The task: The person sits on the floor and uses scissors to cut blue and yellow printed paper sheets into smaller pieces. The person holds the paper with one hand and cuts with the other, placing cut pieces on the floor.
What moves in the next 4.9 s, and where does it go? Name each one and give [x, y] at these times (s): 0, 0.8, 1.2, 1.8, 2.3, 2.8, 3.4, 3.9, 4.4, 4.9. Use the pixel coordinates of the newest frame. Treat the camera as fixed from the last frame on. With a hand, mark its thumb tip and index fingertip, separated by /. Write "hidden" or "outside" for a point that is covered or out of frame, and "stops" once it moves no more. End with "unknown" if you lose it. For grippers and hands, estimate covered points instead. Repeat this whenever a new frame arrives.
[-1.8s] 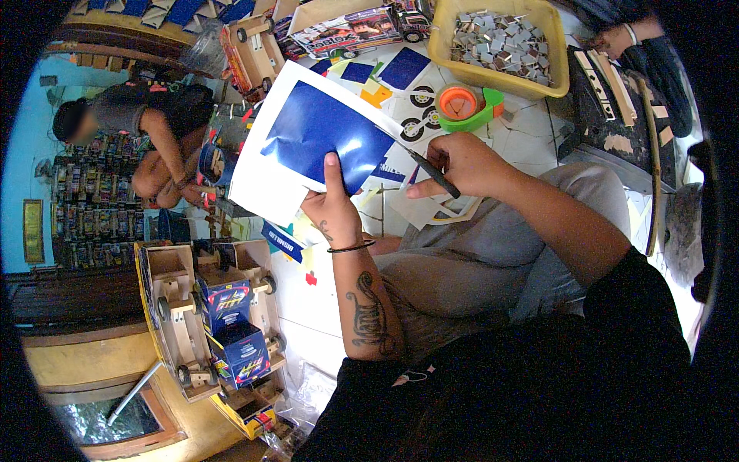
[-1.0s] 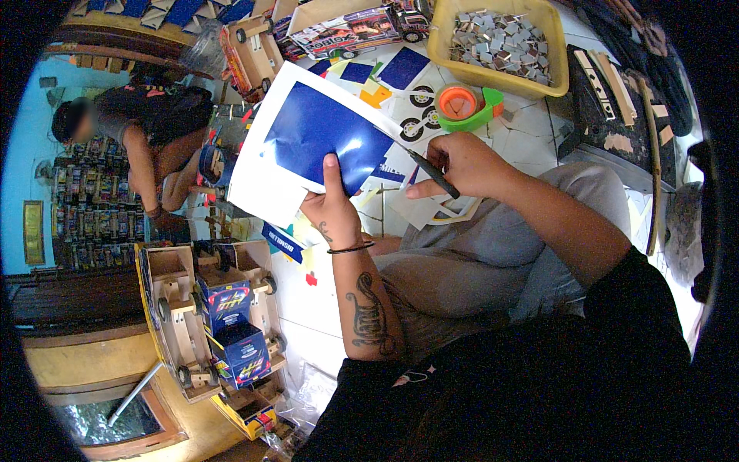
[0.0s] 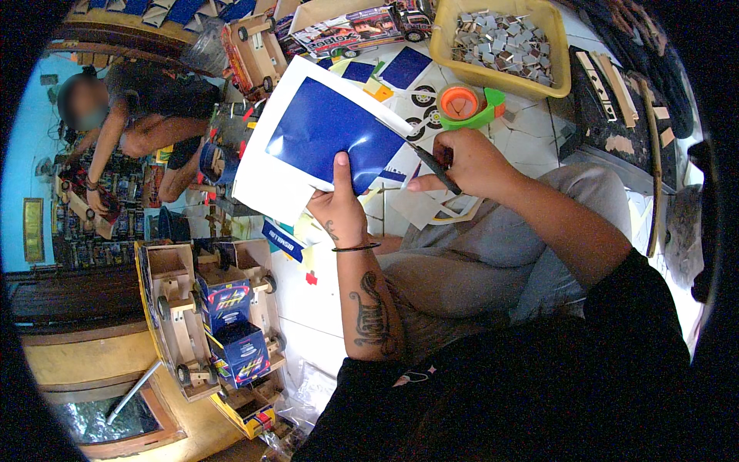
blue printed paper sheet: [331, 135] [342, 134] [351, 133] [362, 132] [369, 132] [373, 131] [383, 131] [389, 132] stops
black-handled scissors: [421, 154] [423, 150] [430, 150] [437, 150] [442, 151] [445, 152] [449, 149] [453, 148] stops
left hand: [337, 153]/[331, 154] [347, 153]/[337, 150] [360, 153]/[348, 149] [371, 152]/[359, 148] [376, 153]/[360, 149] [382, 152]/[371, 151] [391, 154]/[381, 153] [399, 157]/[390, 158] [402, 158]/[392, 157] [405, 157]/[399, 166]
right hand: [414, 193]/[448, 168] [415, 187]/[449, 165] [415, 179]/[448, 160] [418, 176]/[445, 156] [421, 171]/[444, 153] [429, 166]/[444, 150] [440, 154]/[447, 142] [443, 152]/[449, 141] [449, 149]/[448, 138] [449, 147]/[450, 136]

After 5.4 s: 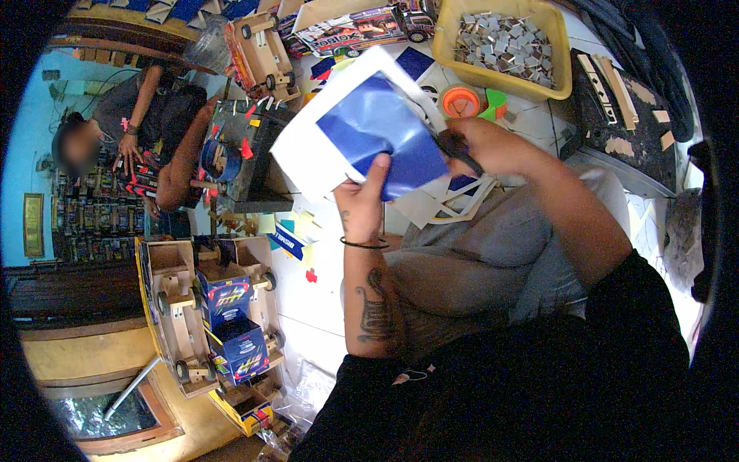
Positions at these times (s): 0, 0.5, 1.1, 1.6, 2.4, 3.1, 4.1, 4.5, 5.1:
blue printed paper sheet: [376, 133] [418, 166] [382, 140] [326, 135] [340, 133] [338, 133] [347, 134] [350, 135] [342, 134]
black-handled scissors: [442, 139] [465, 106] [445, 123] [423, 168] [424, 148] stops
left hand: [382, 157]/[370, 151] [392, 174]/[394, 165] [356, 149]/[369, 147] [317, 154]/[324, 161] [332, 154]/[335, 158] [327, 152]/[334, 158] [339, 153]/[343, 160] [342, 153]/[344, 158] [336, 155]/[334, 154]
right hand: [446, 171]/[454, 154] [451, 132]/[443, 101] [430, 145]/[437, 108] [421, 202]/[445, 187] [416, 185]/[447, 164] [413, 187]/[448, 167] [414, 183]/[448, 164] [416, 181]/[450, 162] [426, 187]/[453, 164]

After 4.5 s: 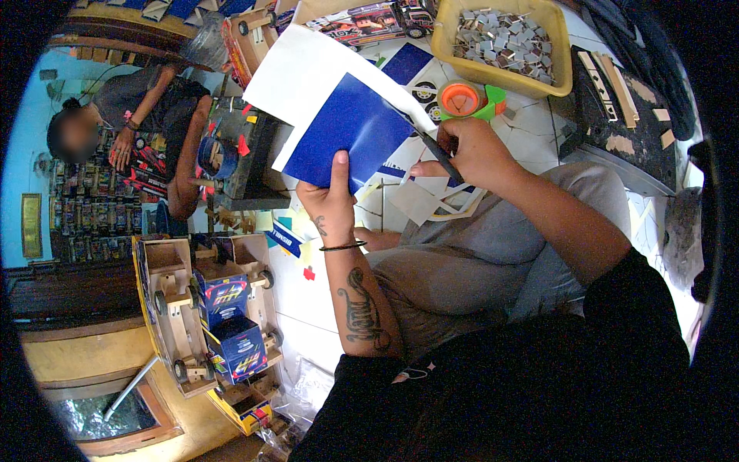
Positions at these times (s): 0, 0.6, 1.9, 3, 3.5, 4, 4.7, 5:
blue printed paper sheet: [348, 131] [340, 130] [334, 136] [354, 131] [328, 132] [337, 132] [358, 132] [355, 133]
black-handled scissors: [428, 142] [427, 146] [433, 165] [430, 143] [432, 158] [426, 163] [431, 146] [430, 137]
left hand: [339, 149]/[341, 154] [334, 152]/[331, 150] [319, 160]/[326, 171] [344, 150]/[342, 149] [322, 154]/[325, 166] [326, 150]/[328, 153] [347, 153]/[349, 156] [347, 152]/[350, 158]
right hand: [415, 178]/[450, 159] [425, 184]/[452, 161] [433, 201]/[454, 183] [425, 174]/[446, 157] [438, 192]/[457, 165] [424, 199]/[441, 190] [423, 184]/[435, 156] [419, 175]/[443, 165]

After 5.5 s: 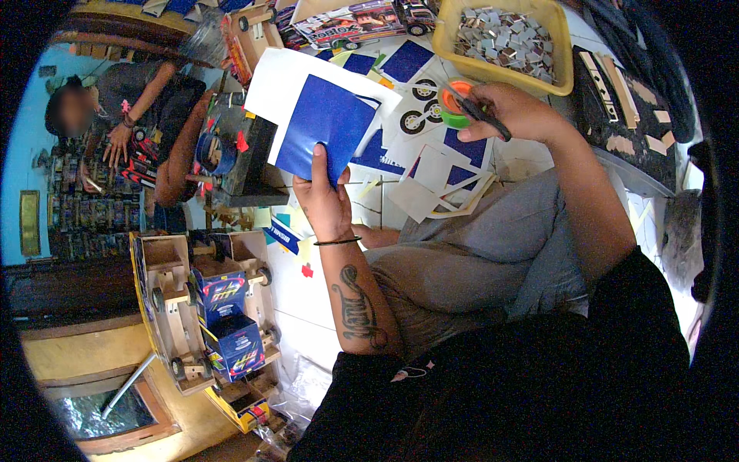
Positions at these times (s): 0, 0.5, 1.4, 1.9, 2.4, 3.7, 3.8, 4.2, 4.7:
blue printed paper sheet: [324, 127] [340, 126] [360, 126] [365, 128] [373, 129] [382, 131] [382, 131] [380, 131] [407, 165]
black-handled scissors: [469, 107] [431, 140] [435, 135] [440, 136] [444, 138] [451, 140] [451, 140] [449, 135] [467, 74]
left hand: [314, 146]/[320, 152] [331, 145]/[331, 149] [347, 144]/[350, 152] [356, 146]/[357, 151] [362, 147]/[364, 150] [372, 149]/[373, 152] [372, 149]/[373, 152] [364, 145]/[366, 152] [365, 153]/[381, 156]
right hand: [458, 141]/[475, 125] [425, 176]/[448, 170] [423, 163]/[452, 147] [422, 162]/[453, 144] [426, 160]/[453, 142] [431, 155]/[456, 141] [428, 156]/[455, 142] [430, 165]/[452, 151] [450, 111]/[451, 101]

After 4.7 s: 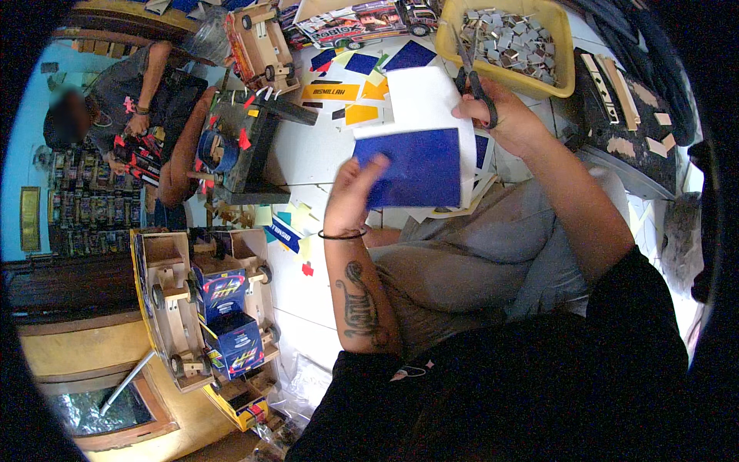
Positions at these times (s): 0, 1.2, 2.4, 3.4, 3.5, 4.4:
blue printed paper sheet: [409, 164] [318, 146] [324, 143] [332, 140] [332, 140] [342, 140]
black-handled scissors: [470, 74] [438, 132] [419, 166] [420, 161] stops
left hand: [367, 151]/[383, 154] [318, 141]/[312, 143] [334, 143]/[317, 140] [344, 142]/[332, 137] [344, 141]/[331, 137] [355, 141]/[342, 133]
right hand: [453, 111]/[453, 101] [419, 162]/[446, 157] [414, 204]/[446, 180] [413, 201]/[446, 175] [413, 201]/[446, 175] [417, 192]/[449, 173]

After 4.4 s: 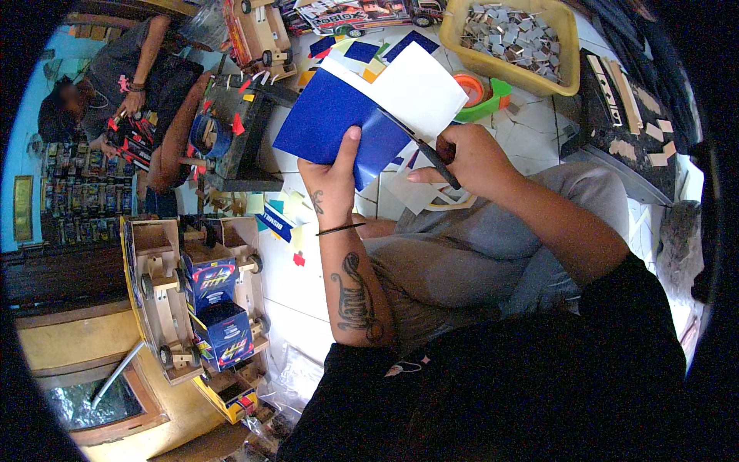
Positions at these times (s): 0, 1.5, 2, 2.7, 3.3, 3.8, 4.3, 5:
blue printed paper sheet: [341, 126] [354, 130] [377, 131] [375, 128] [387, 131] [395, 134] [398, 133] [402, 135]
black-handled scissors: [424, 148] [436, 157] [440, 151] [442, 152] [448, 150] [452, 149] stops
left hand: [354, 127]/[340, 119] [360, 127]/[358, 129] [383, 129]/[382, 128] [381, 125]/[382, 129] [395, 130]/[393, 131] [401, 133]/[399, 133] [405, 136]/[402, 132] [410, 136]/[405, 130]
right hand: [416, 183]/[450, 165] [440, 190]/[457, 181] [425, 172]/[442, 157] [420, 165]/[443, 147] [432, 152]/[444, 141] [434, 148]/[444, 139] [436, 150]/[446, 139] [440, 144]/[449, 140]

